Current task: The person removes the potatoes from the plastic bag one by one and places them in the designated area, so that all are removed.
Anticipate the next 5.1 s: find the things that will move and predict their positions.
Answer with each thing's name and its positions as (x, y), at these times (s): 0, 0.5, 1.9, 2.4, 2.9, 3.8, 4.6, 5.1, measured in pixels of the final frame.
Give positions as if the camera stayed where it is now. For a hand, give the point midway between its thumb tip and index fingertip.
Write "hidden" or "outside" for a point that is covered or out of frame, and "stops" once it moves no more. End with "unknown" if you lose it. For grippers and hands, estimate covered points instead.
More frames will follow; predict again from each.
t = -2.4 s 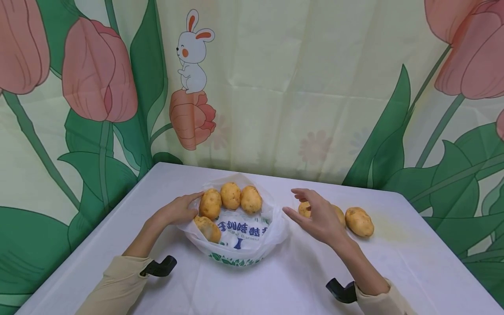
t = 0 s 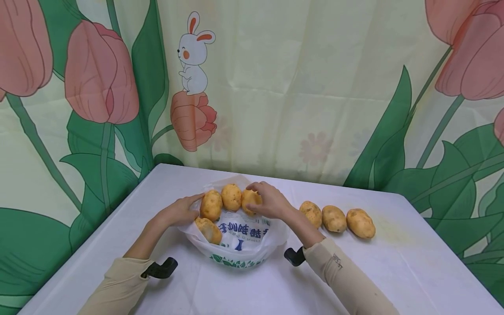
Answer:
yellow potato: (251, 201) (252, 200) (253, 199) (253, 198) (255, 198) (259, 205) (271, 213) (283, 219)
right hand: (249, 199) (251, 198) (253, 201) (255, 199) (256, 200) (261, 208) (274, 218) (286, 224)

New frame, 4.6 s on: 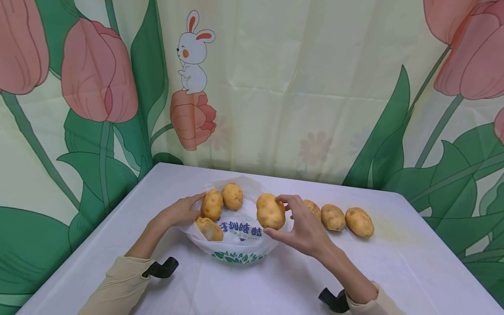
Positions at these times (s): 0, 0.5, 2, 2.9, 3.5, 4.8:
yellow potato: (271, 212) (283, 218) (305, 238) (305, 242) (305, 243) hidden
right hand: (273, 217) (286, 223) (307, 241) (307, 244) (303, 238) (270, 223)

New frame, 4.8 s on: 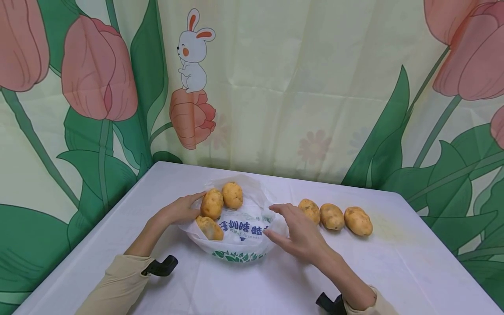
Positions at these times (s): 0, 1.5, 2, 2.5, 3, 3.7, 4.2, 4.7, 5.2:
potato with a gray patch: (209, 228) (209, 228) (209, 228) (209, 229) (209, 229) (214, 225) (220, 223) (230, 222) (239, 219)
right hand: (270, 221) (221, 225) (214, 230) (208, 231) (206, 233) (215, 230) (222, 226) (231, 225) (241, 221)

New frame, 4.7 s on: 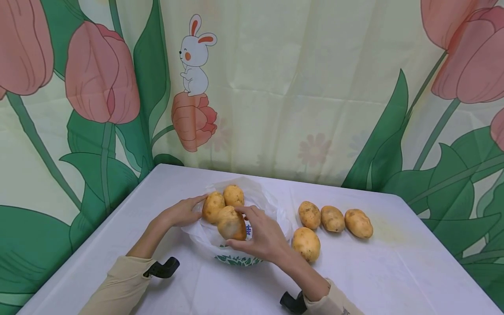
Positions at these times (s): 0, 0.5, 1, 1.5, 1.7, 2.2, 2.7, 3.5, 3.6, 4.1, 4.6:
potato with a gray patch: (231, 224) (240, 221) (251, 220) (263, 219) (268, 218) (279, 218) (293, 219) (313, 221) (316, 223) (328, 227) (336, 237)
right hand: (233, 227) (243, 223) (254, 222) (266, 220) (271, 220) (283, 221) (298, 222) (317, 224) (320, 224) (331, 229) (340, 238)

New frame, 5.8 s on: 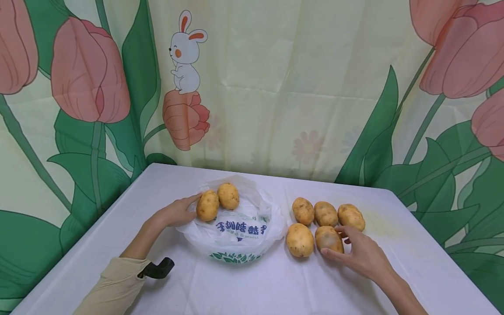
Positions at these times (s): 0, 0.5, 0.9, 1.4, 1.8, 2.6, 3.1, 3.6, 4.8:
right hand: (332, 242) (330, 235) (323, 225) (309, 221) (297, 216) (268, 207) (254, 204) (240, 202) (210, 202)

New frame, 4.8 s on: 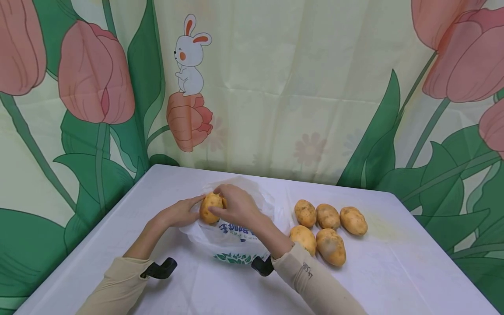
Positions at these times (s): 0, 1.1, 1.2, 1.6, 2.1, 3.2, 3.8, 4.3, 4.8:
speckled yellow potato: (211, 208) (210, 209) (210, 209) (210, 209) (211, 208) (237, 211) (257, 218) (270, 223) (280, 225)
right hand: (213, 203) (210, 208) (211, 209) (211, 210) (212, 209) (240, 213) (261, 221) (275, 226) (285, 229)

